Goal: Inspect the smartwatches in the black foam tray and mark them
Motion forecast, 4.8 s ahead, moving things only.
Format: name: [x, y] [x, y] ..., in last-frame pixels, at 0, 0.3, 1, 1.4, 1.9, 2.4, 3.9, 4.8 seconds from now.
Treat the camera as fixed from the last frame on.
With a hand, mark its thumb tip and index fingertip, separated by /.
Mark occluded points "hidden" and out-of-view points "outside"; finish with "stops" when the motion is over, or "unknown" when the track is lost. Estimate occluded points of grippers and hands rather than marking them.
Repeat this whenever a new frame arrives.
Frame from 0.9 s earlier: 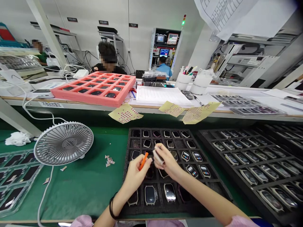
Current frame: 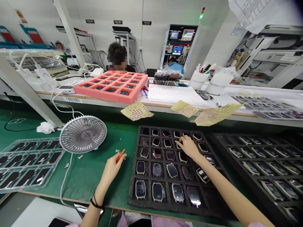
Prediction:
orange marker pen: [120, 156] [121, 153] [161, 157] [161, 156] [154, 158] [123, 152] [132, 156] [157, 152]
silver smartwatch: [179, 144] [184, 146] [167, 154] [166, 154] [162, 156] [179, 142] [177, 142] [181, 145]
silver smartwatch: [168, 143] [168, 143] [168, 143] [168, 143] [168, 143] [168, 143] [168, 143] [162, 149]
left hand: [126, 155]/[124, 161] [124, 154]/[125, 158] [160, 157]/[160, 167] [160, 157]/[160, 168] [162, 157]/[159, 164] [124, 153]/[122, 159] [136, 155]/[135, 160] [157, 154]/[158, 163]
right hand: [176, 140]/[179, 143] [179, 144]/[181, 143] [163, 143]/[163, 146] [161, 145]/[160, 148] [158, 147]/[156, 147] [177, 138]/[177, 139] [175, 140]/[172, 139] [159, 143]/[158, 143]

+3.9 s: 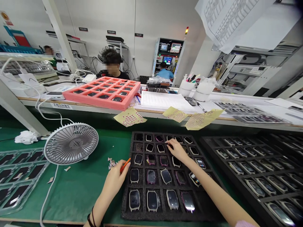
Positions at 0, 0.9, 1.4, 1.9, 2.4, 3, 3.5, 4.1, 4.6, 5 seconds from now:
orange marker pen: [125, 165] [151, 158] [153, 159] [153, 163] [144, 163] [113, 162] [121, 162] [145, 155] [147, 157] [143, 155]
silver smartwatch: [161, 148] [155, 155] [157, 156] [157, 160] [151, 159] [161, 147] stops
silver smartwatch: [150, 148] [150, 148] [150, 148] [150, 148] [150, 148] [150, 148] [150, 147] [149, 153] stops
left hand: [129, 163]/[129, 168] [151, 160]/[152, 170] [153, 161]/[154, 172] [154, 163]/[154, 175] [152, 160]/[149, 168] [119, 161]/[117, 165] [125, 161]/[124, 166] [146, 157]/[148, 166] [148, 159]/[149, 169] [145, 157]/[145, 167]
right hand: [169, 145]/[165, 144] [153, 149]/[152, 149] [153, 147]/[155, 153] [152, 150]/[152, 152] [149, 153]/[148, 150] [159, 144]/[158, 145] [146, 147]/[150, 146] [145, 145]/[146, 148] stops

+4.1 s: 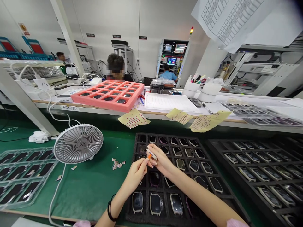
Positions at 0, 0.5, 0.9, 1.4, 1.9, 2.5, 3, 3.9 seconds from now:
orange marker pen: [149, 157] [150, 159] [146, 156] [122, 160] [116, 163] [132, 159] [143, 157] [138, 155]
silver smartwatch: [152, 154] [153, 157] [152, 157] [154, 147] hidden hidden hidden hidden
purple smartwatch: [142, 149] [142, 149] [142, 149] [142, 149] [142, 149] [144, 147] [147, 155] [145, 157]
left hand: [149, 159]/[151, 168] [151, 161]/[152, 171] [148, 159]/[148, 168] [126, 158]/[121, 167] [117, 163]/[118, 166] [132, 162]/[134, 166] [142, 160]/[145, 167] [140, 156]/[142, 165]
right hand: [148, 147]/[149, 150] [148, 148]/[150, 152] [148, 149]/[149, 152] [152, 141]/[152, 143] [147, 146]/[146, 148] [141, 147]/[141, 146] [142, 147]/[143, 150] [141, 148]/[142, 149]

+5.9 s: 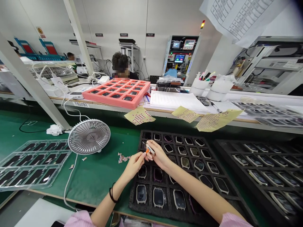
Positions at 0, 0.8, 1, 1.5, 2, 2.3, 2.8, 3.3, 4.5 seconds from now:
orange marker pen: [147, 151] [144, 151] [144, 152] [141, 151] [126, 154] [123, 157] [129, 157] [154, 153] [148, 155]
silver smartwatch: [151, 149] [148, 149] [147, 148] [147, 151] [144, 153] [144, 156] stops
left hand: [147, 153]/[147, 160] [144, 153]/[144, 161] [144, 153]/[144, 161] [142, 151]/[143, 160] [132, 154]/[129, 162] [128, 157]/[127, 163] [133, 156]/[132, 158] [154, 155]/[154, 163] [155, 155]/[152, 164]
right hand: [147, 142]/[148, 146] [145, 141]/[146, 146] [144, 142]/[146, 146] [144, 144]/[144, 145] [143, 151]/[143, 150] [151, 152]/[149, 151] [155, 161]/[153, 155] [157, 146]/[157, 149] [153, 149]/[152, 151]

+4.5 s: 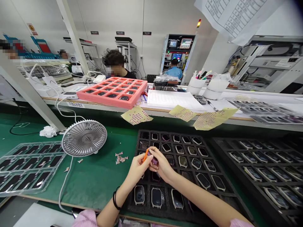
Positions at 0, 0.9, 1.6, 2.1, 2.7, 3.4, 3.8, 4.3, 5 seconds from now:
orange marker pen: [146, 155] [120, 158] [159, 162] [159, 163] [155, 160] [119, 156] [118, 156] [152, 161] [166, 167]
purple smartwatch: hidden [169, 159] [164, 158] [163, 160] [161, 163] [169, 155] [169, 159] stops
silver smartwatch: [183, 161] [183, 161] [183, 161] [183, 161] [183, 161] [183, 160] [183, 159] [178, 161] [171, 166]
left hand: [152, 155]/[149, 164] [124, 157]/[123, 161] [158, 165]/[160, 175] [157, 164]/[158, 175] [159, 162]/[156, 173] [126, 155]/[124, 161] [122, 156]/[120, 163] [151, 162]/[151, 168] [166, 167]/[165, 179]
right hand: [150, 149]/[150, 151] [167, 158]/[170, 159] [160, 150]/[161, 154] [159, 149]/[160, 153] [157, 152]/[156, 153] [169, 152]/[167, 150] [182, 155]/[180, 153] [173, 154]/[173, 156] [167, 155]/[163, 155]

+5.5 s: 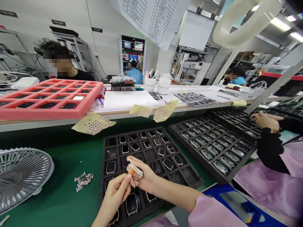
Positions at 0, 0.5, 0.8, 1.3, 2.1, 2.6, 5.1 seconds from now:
orange marker pen: [131, 173] [115, 176] [79, 184] [76, 186] [129, 173] [138, 171] hidden
silver smartwatch: [135, 171] [134, 170] [149, 151] [151, 154] stops
silver smartwatch: [161, 151] [161, 151] [161, 151] [160, 150] [150, 160] [141, 167] [159, 148]
left hand: [131, 175]/[132, 188] [120, 173]/[118, 182] [90, 181]/[86, 191] [83, 183]/[79, 194] [125, 177]/[129, 177] [135, 174]/[138, 185] unknown
right hand: [130, 160]/[129, 161] [131, 157]/[132, 159] [145, 148]/[147, 149] [157, 147]/[158, 149] [149, 154]/[149, 155] [138, 157]/[139, 161] [156, 145]/[156, 146]

